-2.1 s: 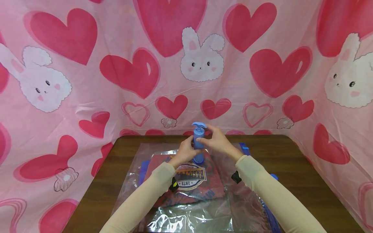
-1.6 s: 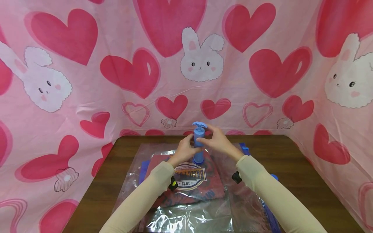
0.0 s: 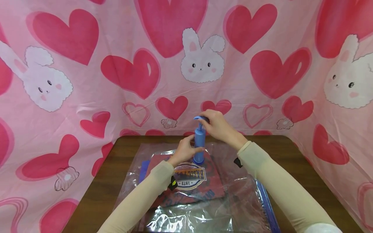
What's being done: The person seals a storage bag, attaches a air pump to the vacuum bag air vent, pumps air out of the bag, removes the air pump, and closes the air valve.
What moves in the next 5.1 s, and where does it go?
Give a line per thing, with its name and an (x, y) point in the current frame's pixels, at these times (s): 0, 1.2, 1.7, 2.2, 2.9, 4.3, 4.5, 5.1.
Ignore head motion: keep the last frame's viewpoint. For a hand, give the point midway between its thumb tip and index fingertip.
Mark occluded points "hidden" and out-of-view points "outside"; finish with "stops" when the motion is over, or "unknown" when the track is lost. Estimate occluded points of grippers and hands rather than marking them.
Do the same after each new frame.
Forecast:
right hand: (197, 120) (197, 121) (196, 128) (196, 128) (198, 106) (198, 129) (198, 129) (198, 117)

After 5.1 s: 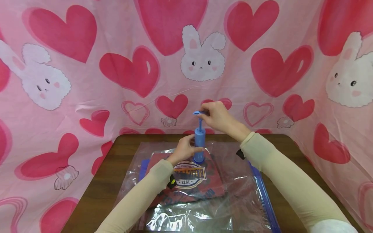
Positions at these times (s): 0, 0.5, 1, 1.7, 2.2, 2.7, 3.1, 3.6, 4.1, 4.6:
right hand: (198, 115) (197, 93) (199, 113) (199, 128) (199, 127) (198, 104) (198, 89) (200, 98) (198, 124) (198, 128)

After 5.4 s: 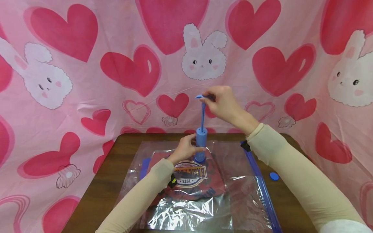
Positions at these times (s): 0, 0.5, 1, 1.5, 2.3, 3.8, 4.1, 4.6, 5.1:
right hand: (200, 100) (203, 94) (200, 116) (200, 128) (203, 102) (200, 127) (199, 128) (202, 111) (206, 89)

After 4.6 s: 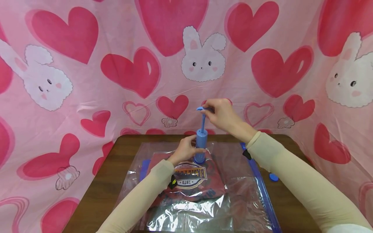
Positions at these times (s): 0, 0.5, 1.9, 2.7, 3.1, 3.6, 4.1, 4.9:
right hand: (202, 111) (205, 90) (199, 129) (203, 90) (203, 97) (200, 121) (200, 129) (198, 129)

